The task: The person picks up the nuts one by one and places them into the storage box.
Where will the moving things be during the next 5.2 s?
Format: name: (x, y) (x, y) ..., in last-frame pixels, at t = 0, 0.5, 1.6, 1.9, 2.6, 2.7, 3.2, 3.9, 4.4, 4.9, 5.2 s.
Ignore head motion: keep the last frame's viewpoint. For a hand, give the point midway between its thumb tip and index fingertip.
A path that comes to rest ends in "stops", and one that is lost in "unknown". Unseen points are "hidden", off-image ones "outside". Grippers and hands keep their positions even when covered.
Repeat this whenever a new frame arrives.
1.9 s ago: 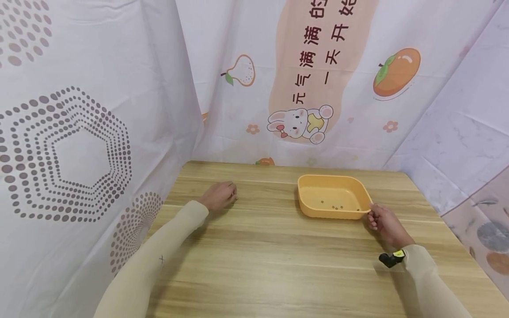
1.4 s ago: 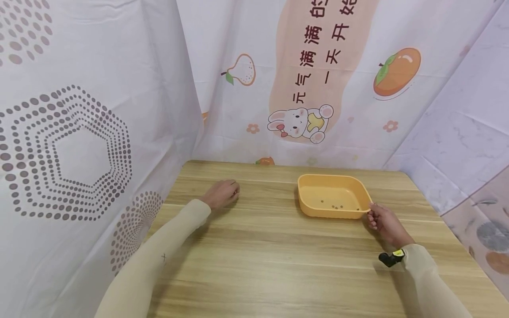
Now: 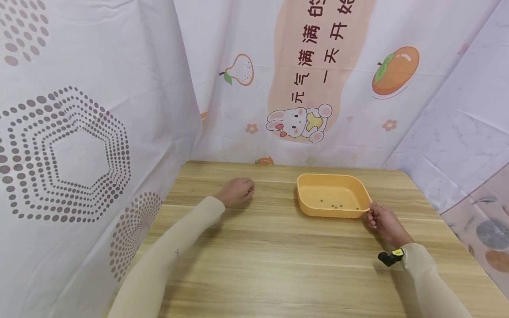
small metal nut: (253, 191) (260, 190) (279, 190) (285, 190) (296, 191) (298, 190) (304, 194) (303, 195) hidden hidden hidden
left hand: (250, 192) (257, 191) (277, 192) (282, 192) (295, 194) (296, 194) (302, 197) (301, 197) (291, 196) (270, 196) (257, 195)

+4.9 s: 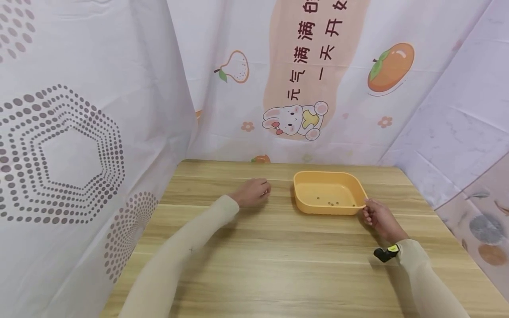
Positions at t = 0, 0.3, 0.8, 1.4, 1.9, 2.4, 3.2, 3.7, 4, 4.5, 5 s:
left hand: (267, 194) (253, 193) (233, 194) (222, 199) (226, 200) (224, 199) (222, 201) (223, 199) (223, 199) (224, 197) (228, 197)

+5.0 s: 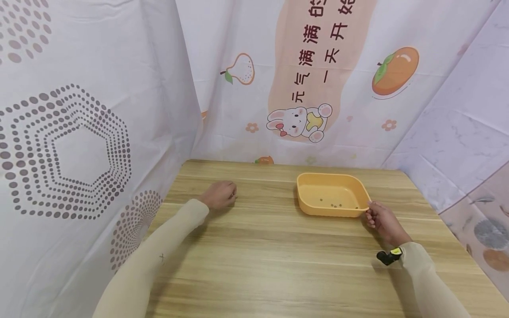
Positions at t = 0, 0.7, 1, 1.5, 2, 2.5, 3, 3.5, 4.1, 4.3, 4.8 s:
small metal nut: (235, 194) (243, 192) (250, 192) (256, 191) (263, 190) (270, 190) (276, 191) (282, 190) (293, 189) (296, 189) (300, 192)
left hand: (231, 197) (240, 194) (247, 193) (253, 193) (260, 191) (267, 191) (272, 192) (279, 193) (291, 192) (295, 192) (298, 194)

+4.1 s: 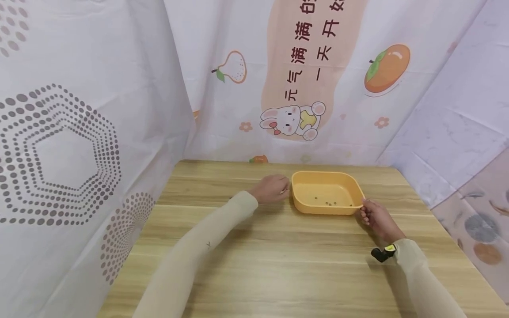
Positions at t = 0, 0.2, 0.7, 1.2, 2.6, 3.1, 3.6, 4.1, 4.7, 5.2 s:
left hand: (285, 191) (289, 191) (292, 193) (294, 194) (249, 194) (237, 199) (231, 199) stops

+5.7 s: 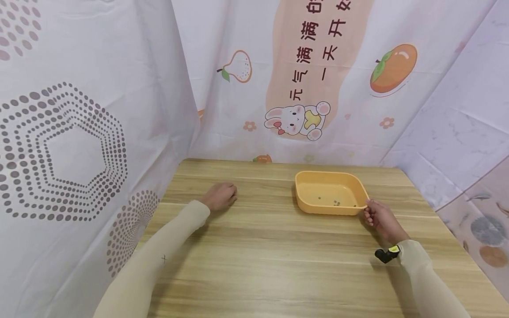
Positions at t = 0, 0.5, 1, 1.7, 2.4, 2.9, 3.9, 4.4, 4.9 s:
small metal nut: (235, 196) (237, 194) (240, 193) (251, 190) (258, 188) (265, 187) (284, 184) (294, 183) (300, 186)
left hand: (232, 198) (233, 195) (237, 194) (249, 192) (256, 191) (262, 189) (281, 187) (292, 186) (298, 190)

